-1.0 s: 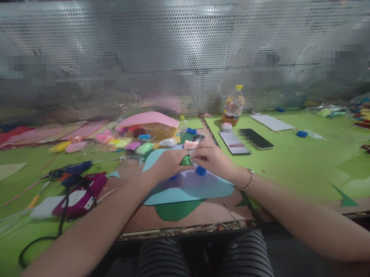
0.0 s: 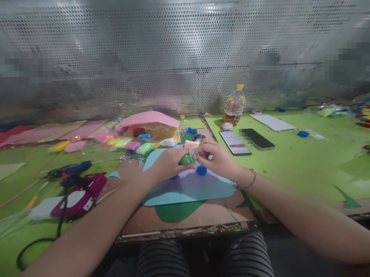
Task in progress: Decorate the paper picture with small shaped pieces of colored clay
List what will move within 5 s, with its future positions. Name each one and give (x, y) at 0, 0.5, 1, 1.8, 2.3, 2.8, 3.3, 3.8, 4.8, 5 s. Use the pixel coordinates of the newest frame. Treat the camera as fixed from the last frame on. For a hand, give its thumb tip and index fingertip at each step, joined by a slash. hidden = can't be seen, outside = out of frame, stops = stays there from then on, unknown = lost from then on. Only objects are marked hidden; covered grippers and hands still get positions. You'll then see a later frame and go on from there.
green clay in clear packet: (187, 159) (188, 162) (175, 149) (167, 146) stops
small green clay piece: hidden hidden (206, 139) (206, 145) (205, 142) (207, 143) (208, 143) (206, 148) (209, 155) (209, 155)
left hand: (197, 167)/(187, 161) (196, 170)/(186, 165) (184, 154)/(173, 152) (175, 150)/(164, 149) stops
right hand: (197, 156)/(197, 158) (196, 162)/(198, 166) (206, 142)/(209, 146) (205, 149)/(207, 149) (208, 144)/(204, 142) (207, 148)/(206, 145) (208, 149)/(207, 144) (208, 152)/(207, 151) (211, 157)/(210, 158) (211, 156)/(210, 158)

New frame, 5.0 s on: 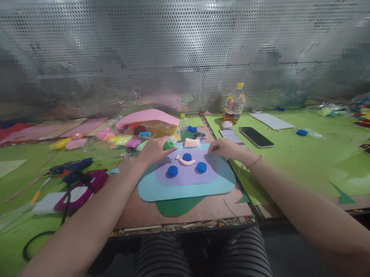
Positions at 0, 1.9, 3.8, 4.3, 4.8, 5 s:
green clay in clear packet: (169, 145) (169, 146) (169, 146) (169, 145) (170, 146) (177, 151)
left hand: (177, 149)/(167, 147) (177, 149)/(168, 147) (177, 150)/(168, 148) (177, 150)/(168, 147) (179, 150)/(169, 148) (185, 155)/(176, 152)
right hand: (211, 154)/(209, 156) (222, 156)/(211, 160) (218, 161)/(216, 164) (215, 161)/(216, 164) unknown

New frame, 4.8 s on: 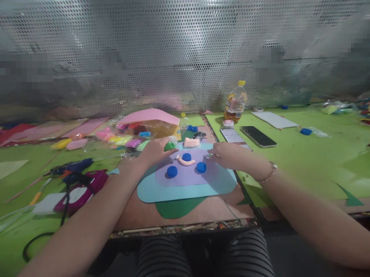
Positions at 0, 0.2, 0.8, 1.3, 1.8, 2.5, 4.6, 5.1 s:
green clay in clear packet: (170, 145) (177, 150) (185, 157) (181, 154) (192, 158) (200, 140) stops
left hand: (179, 150)/(169, 148) (186, 155)/(176, 152) (195, 163)/(187, 156) (192, 157)/(181, 155) (197, 163)/(195, 156) (159, 131)/(159, 127) (106, 139)/(105, 140) (110, 135)/(107, 133)

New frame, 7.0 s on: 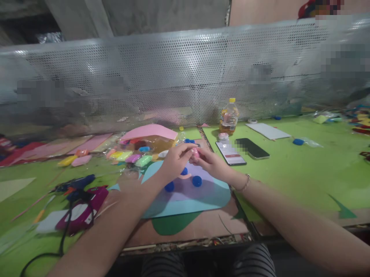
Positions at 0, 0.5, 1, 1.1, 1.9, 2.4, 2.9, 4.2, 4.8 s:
bright pink clay in clear packet: (195, 154) (191, 158) (191, 160) (191, 160) (191, 163) (193, 164) (191, 170) (193, 169) (191, 165)
left hand: (193, 152)/(198, 149) (193, 163)/(193, 153) (194, 164)/(194, 155) (194, 165)/(194, 155) (195, 162)/(188, 169) (193, 161)/(192, 169) (189, 162)/(189, 170) (190, 166)/(187, 174) (186, 165)/(178, 170)
right hand: (193, 159)/(187, 151) (197, 155)/(193, 161) (201, 157)/(202, 162) (200, 158)/(202, 162) (192, 167)/(199, 170) (192, 168)/(199, 170) (193, 166)/(196, 171) (197, 165)/(200, 171) (203, 161)/(206, 166)

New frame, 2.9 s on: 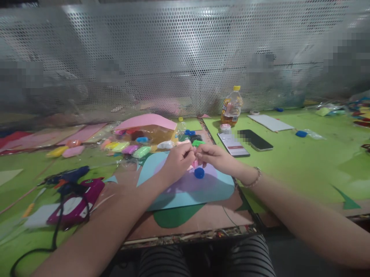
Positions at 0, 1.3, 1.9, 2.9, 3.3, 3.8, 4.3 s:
bright pink clay in clear packet: (194, 162) (196, 161) (194, 156) (193, 154) (195, 159) (194, 155) (193, 154)
left hand: (191, 153)/(191, 161) (192, 158)/(189, 166) (188, 157)/(180, 161) (200, 162)/(196, 147) (202, 165)/(196, 158) (200, 161)/(194, 157) (199, 158)/(194, 153)
right hand: (196, 157)/(199, 162) (199, 156)/(203, 163) (206, 152)/(210, 157) (204, 153)/(196, 151) (202, 157)/(199, 156) (204, 151)/(206, 152) (204, 149)/(198, 152)

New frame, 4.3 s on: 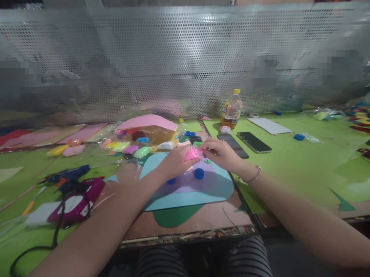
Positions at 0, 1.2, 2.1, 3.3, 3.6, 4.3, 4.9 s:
bright pink clay in clear packet: (193, 155) (184, 147) (190, 153) (167, 149) (169, 146) hidden hidden
small pink clay piece: hidden hidden (205, 144) (206, 145) (206, 143) (206, 143) (214, 145)
left hand: (199, 159)/(194, 154) (189, 151)/(182, 153) (197, 159)/(190, 152) (170, 152)/(163, 148) (174, 152)/(166, 148) (175, 149)/(174, 148) (180, 151)/(178, 153)
right hand: (204, 150)/(198, 153) (225, 134)/(226, 136) (208, 145)/(207, 150) (206, 142)/(204, 144) (207, 142)/(203, 147) (207, 143)/(204, 141) (211, 133)/(218, 150)

